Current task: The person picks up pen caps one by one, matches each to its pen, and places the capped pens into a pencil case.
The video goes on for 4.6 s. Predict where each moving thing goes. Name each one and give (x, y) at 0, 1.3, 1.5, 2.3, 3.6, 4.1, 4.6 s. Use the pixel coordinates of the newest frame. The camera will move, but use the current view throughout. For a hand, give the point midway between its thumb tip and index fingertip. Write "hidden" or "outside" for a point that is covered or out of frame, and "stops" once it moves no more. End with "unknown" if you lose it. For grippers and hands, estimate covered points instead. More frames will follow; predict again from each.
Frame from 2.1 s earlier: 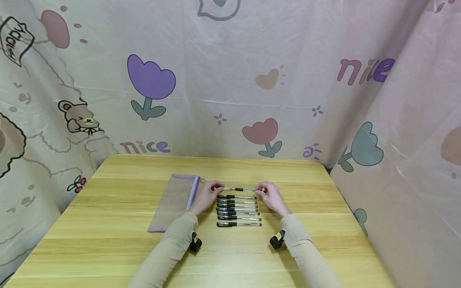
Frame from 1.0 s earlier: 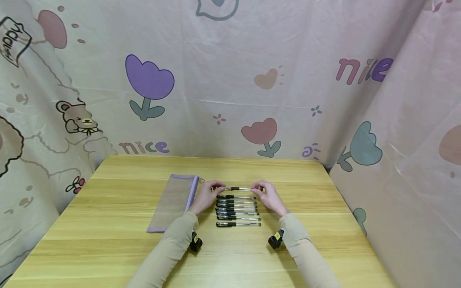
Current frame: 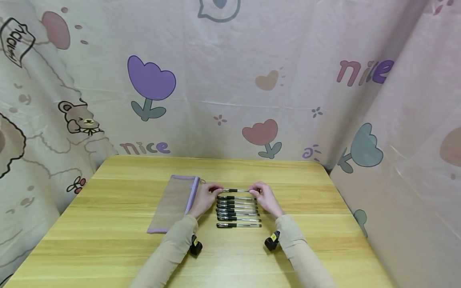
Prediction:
left hand: (218, 191) (217, 191) (217, 191) (211, 189) (182, 218) (181, 222) (178, 228)
right hand: (245, 193) (250, 194) (250, 195) (249, 194) (250, 216) (249, 226) (249, 228)

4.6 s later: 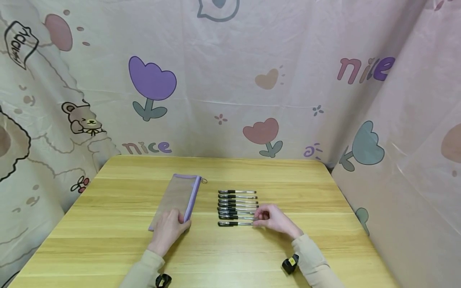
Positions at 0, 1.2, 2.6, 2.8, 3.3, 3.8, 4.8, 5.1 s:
clear pencil case with purple trim: (177, 202) (184, 200) (187, 200) stops
capped black gel pen: (240, 224) (240, 223) (240, 220) (240, 217) (242, 207) (242, 203) (233, 199) (229, 197)
left hand: (180, 226) (187, 220) stops
right hand: (250, 226) (248, 229) (248, 229) (248, 227) (248, 222) (243, 219) (229, 212) (223, 208)

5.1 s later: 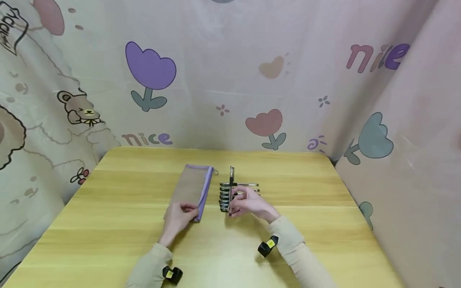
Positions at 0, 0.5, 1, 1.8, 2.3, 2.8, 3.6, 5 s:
capped black gel pen: (230, 191) (225, 191) (216, 193) (203, 192) (190, 193) (177, 194) stops
right hand: (225, 202) (217, 197) (211, 197) (195, 199) (190, 201) (191, 198) (234, 200) (248, 216)

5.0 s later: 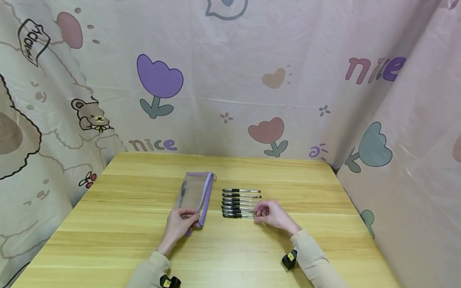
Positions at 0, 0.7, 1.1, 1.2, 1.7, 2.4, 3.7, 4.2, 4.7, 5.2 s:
capped black gel pen: (243, 216) (243, 216) (243, 217) (243, 216) (243, 217) (244, 216) (234, 193) (231, 193) (222, 195) (210, 198)
right hand: (250, 221) (250, 221) (250, 221) (249, 221) (249, 221) (250, 221) (236, 204) (226, 202) (217, 201) (203, 206)

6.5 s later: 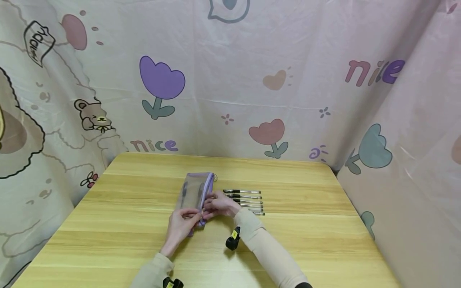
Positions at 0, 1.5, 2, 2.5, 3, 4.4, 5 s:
capped black gel pen: (243, 212) (243, 212) (243, 212) (243, 212) (244, 212) (243, 210) (241, 201)
right hand: (197, 206) (241, 211) (248, 214) (246, 216) (243, 216) (243, 213) (239, 207)

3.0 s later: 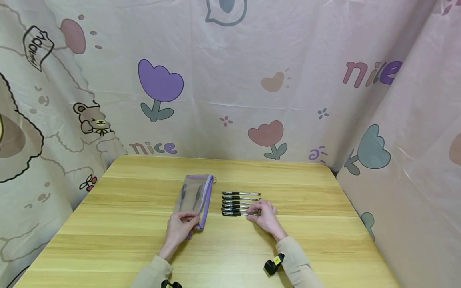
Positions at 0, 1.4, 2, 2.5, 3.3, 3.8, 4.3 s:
capped black gel pen: (243, 214) (243, 212) (240, 203) (236, 200) (234, 195) (232, 196) (225, 195)
right hand: (242, 218) (242, 215) (238, 209) (234, 206) (229, 203) (226, 201) (219, 200)

